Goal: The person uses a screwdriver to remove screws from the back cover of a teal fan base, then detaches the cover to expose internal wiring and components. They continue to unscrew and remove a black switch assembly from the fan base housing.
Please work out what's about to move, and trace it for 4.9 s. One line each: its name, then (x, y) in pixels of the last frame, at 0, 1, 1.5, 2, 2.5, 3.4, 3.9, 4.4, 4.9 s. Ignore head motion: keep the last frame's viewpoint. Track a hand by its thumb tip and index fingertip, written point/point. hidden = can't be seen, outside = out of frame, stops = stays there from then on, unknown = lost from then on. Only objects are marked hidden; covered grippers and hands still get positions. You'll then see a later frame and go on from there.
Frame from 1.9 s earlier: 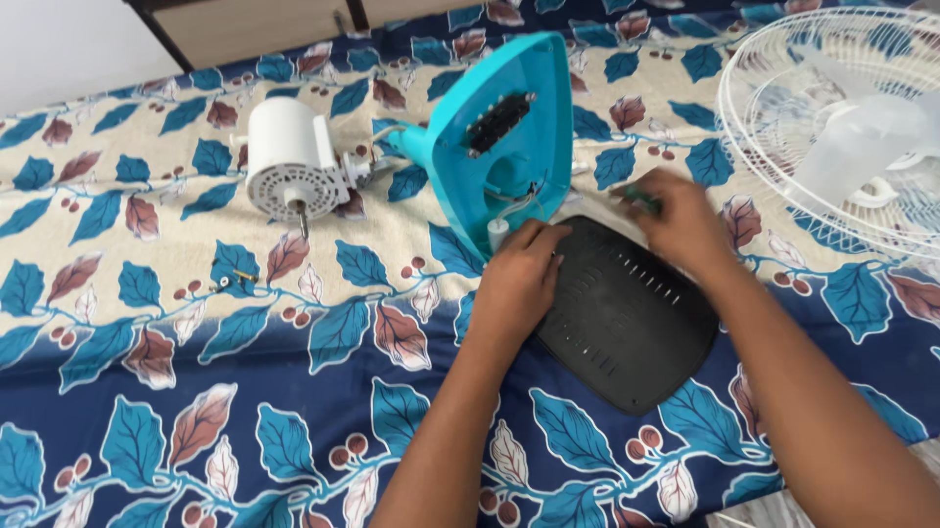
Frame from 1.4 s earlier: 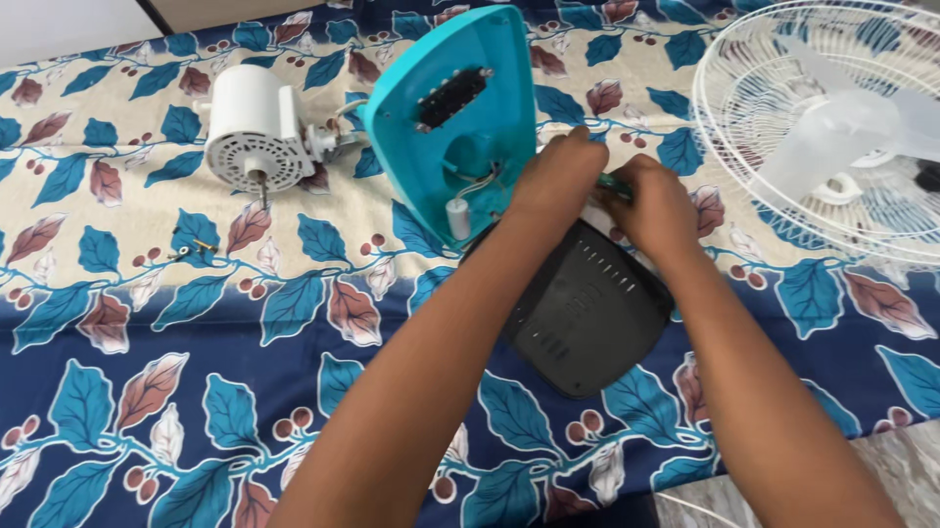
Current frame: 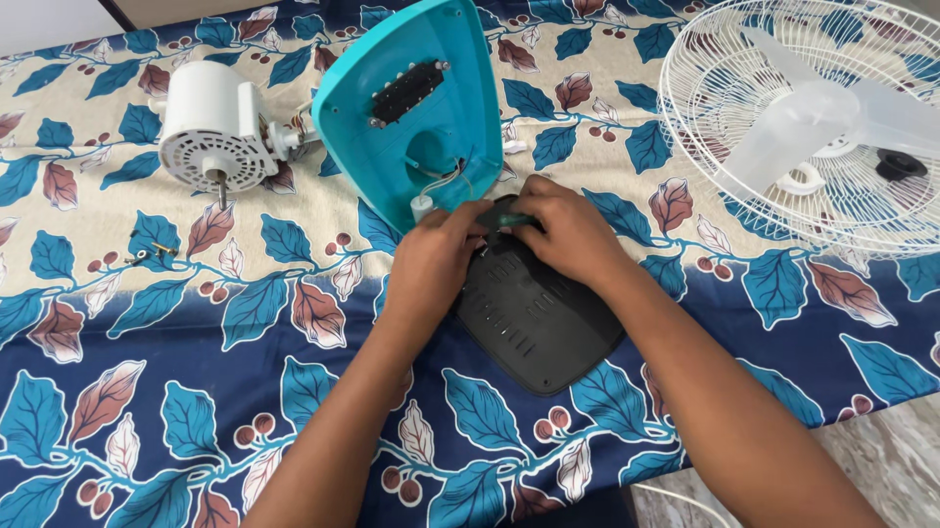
teal fan base: (411, 117) (411, 117) (411, 117) (411, 117) (370, 136) (371, 137) (371, 137) (391, 148) (509, 218)
black vented cover plate: (538, 305) (524, 289) (518, 300) (530, 297) (563, 258) (584, 224) (626, 195) (619, 206) (619, 206)
green screwdriver: (511, 220) (559, 173) (513, 214) (561, 208) (603, 190) (578, 201) (553, 198) (522, 225) (622, 176)
left hand: (481, 242)/(489, 203) (451, 250)/(479, 202) (451, 246)/(472, 196) (388, 200)/(309, 174) (313, 202)/(309, 185) (310, 205)/(303, 188) (311, 204)/(303, 188) (314, 215)/(333, 183) (488, 295)/(484, 249)
right hand: (513, 234)/(507, 216) (558, 183)/(557, 175) (499, 225)/(500, 209) (554, 229)/(562, 214) (595, 204)/(603, 183) (548, 237)/(577, 189) (544, 211)/(547, 176) (493, 233)/(498, 204) (570, 165)/(569, 155)

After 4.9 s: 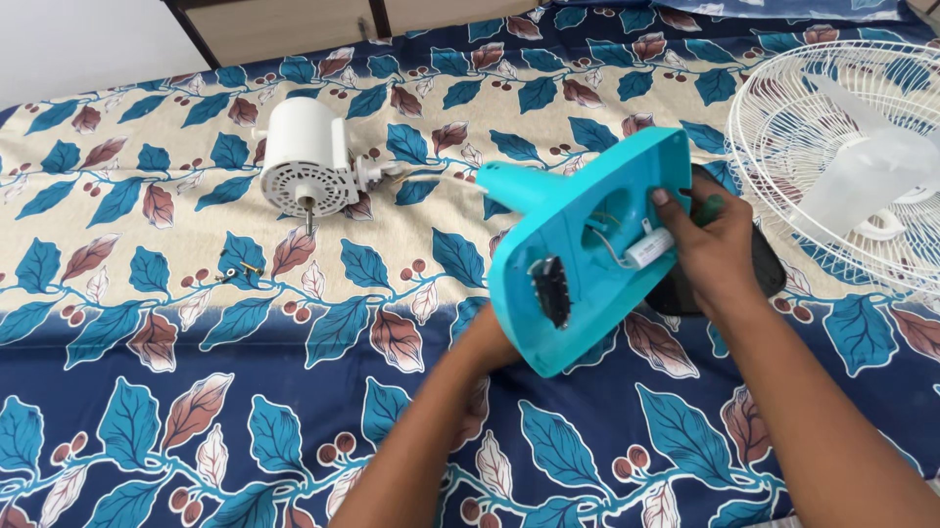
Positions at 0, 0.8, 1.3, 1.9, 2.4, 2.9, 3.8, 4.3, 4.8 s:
teal fan base: (587, 246) (520, 199) (481, 175) (482, 181) (484, 166) (483, 169) stops
green screwdriver: (707, 210) (689, 226) (606, 257) (550, 256) (513, 263) stops
left hand: (570, 320)/(565, 275) (432, 229)/(423, 195) (415, 239)/(392, 194) (453, 265)/(452, 229) (465, 244)/(456, 224) stops
right hand: (654, 198)/(650, 188) (676, 205)/(641, 192) (581, 260)/(572, 258) (536, 254)/(531, 252) (514, 275)/(498, 244) stops

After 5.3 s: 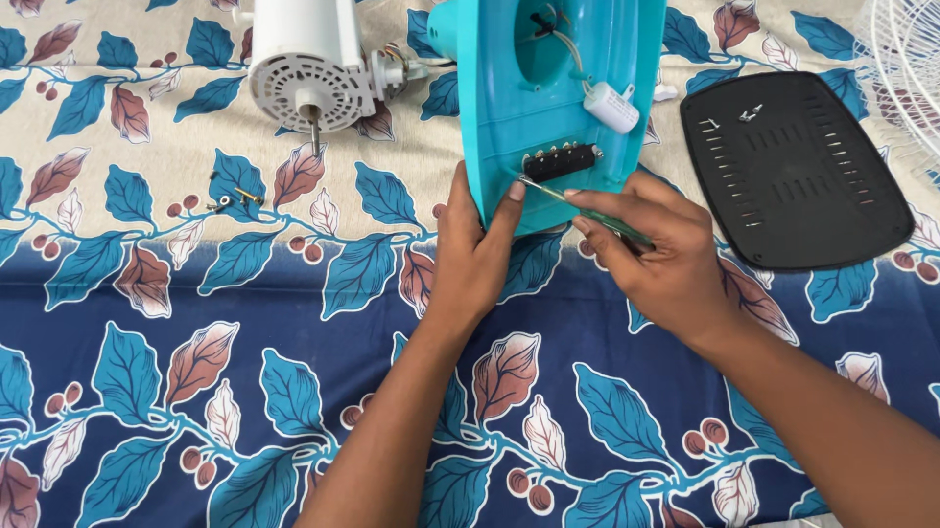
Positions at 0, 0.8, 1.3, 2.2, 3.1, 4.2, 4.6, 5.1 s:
right hand: (581, 229)/(570, 193) (585, 222)/(573, 197) (590, 222)/(576, 192) (588, 226)/(579, 195) (588, 226)/(580, 199) (598, 223)/(584, 206) stops

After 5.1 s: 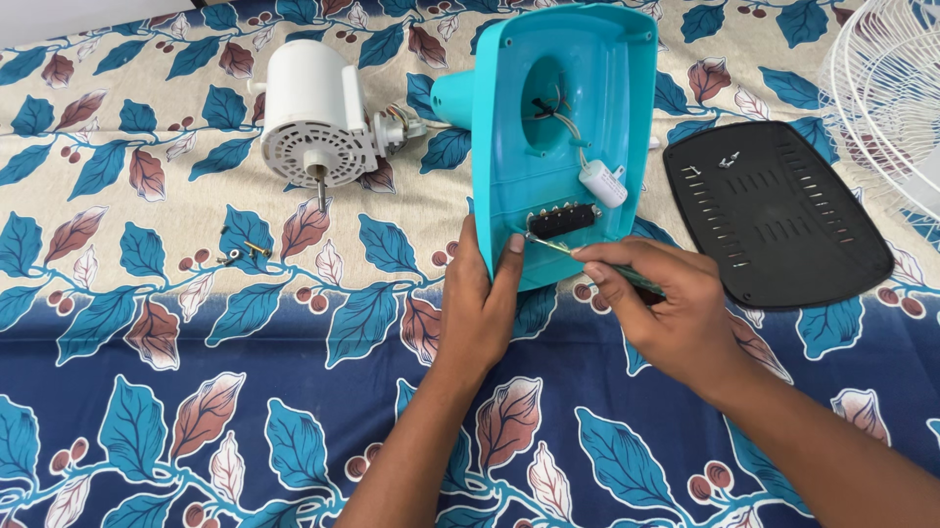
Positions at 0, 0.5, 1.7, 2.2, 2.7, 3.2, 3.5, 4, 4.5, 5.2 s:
green screwdriver: (593, 264) (574, 257) (579, 258) (574, 253) (579, 257) (610, 249) (610, 251) (593, 247) (589, 253) (612, 244)
right hand: (592, 272)/(580, 256) (594, 280)/(576, 256) (586, 275)/(583, 242) (608, 279)/(579, 244) (591, 273)/(583, 258) (614, 259)/(611, 240) (608, 262)/(608, 242) (621, 244)/(602, 213) (597, 264)/(594, 248) (633, 241)/(642, 224)

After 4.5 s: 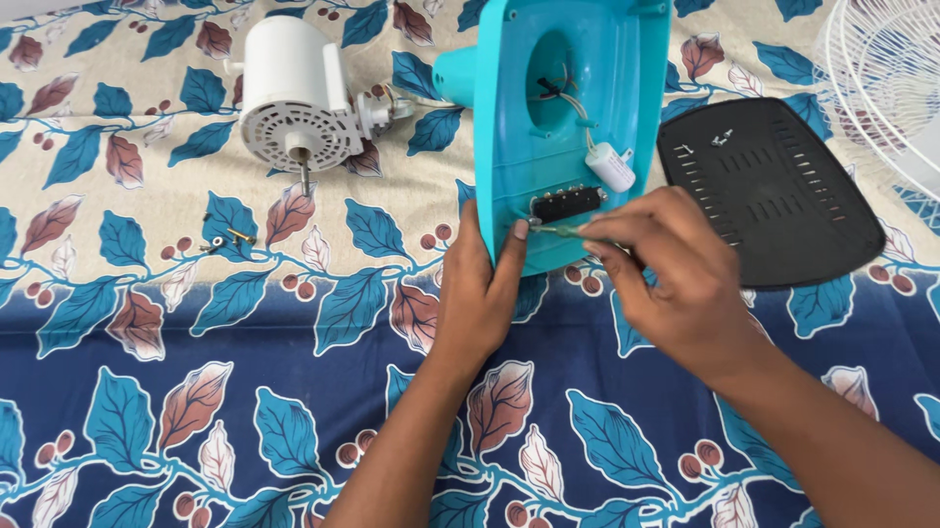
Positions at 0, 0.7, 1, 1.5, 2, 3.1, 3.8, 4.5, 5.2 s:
teal fan base: (570, 126) (571, 128) (572, 128) (527, 118) (527, 120) (540, 122) (539, 121) (547, 124) (549, 124)
green screwdriver: (585, 235) (608, 224) (610, 224) (591, 218) (581, 221) (585, 220) (593, 218) (576, 246) (601, 211)
left hand: (521, 223)/(508, 210) (521, 220)/(509, 202) (521, 222)/(507, 206) (494, 206)/(483, 203) (495, 207)/(484, 203) (507, 212)/(490, 206) stops
right hand: (593, 246)/(590, 229) (629, 221)/(639, 203) (632, 215)/(642, 200) (622, 228)/(626, 207) (612, 243)/(612, 214) (635, 225)/(615, 201) (637, 229)/(657, 203) (597, 256)/(613, 235) (649, 218)/(670, 198)

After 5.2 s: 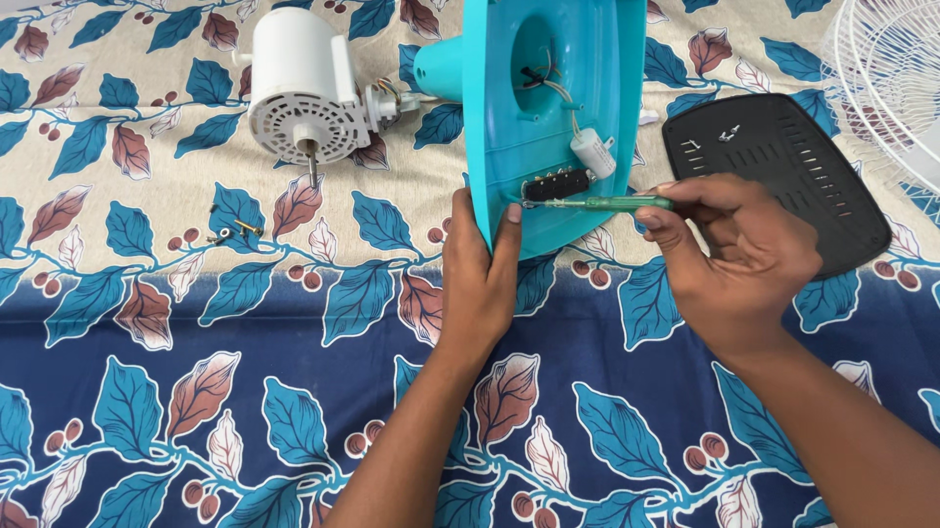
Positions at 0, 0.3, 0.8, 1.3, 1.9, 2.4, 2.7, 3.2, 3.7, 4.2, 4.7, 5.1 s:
green screwdriver: (605, 204) (605, 205) (605, 205) (601, 214) (575, 223) (569, 219) (569, 220) (571, 221) (566, 221) (566, 218) (571, 232) (605, 231)
right hand: (654, 211)/(675, 191) (653, 213)/(674, 187) (651, 214)/(674, 188) (641, 219)/(672, 196) (589, 243)/(579, 220) (614, 249)/(572, 215) (623, 259)/(572, 220) (592, 242)/(577, 215) (598, 247)/(568, 217) (592, 242)/(567, 209) (591, 249)/(554, 228) (599, 239)/(592, 217)

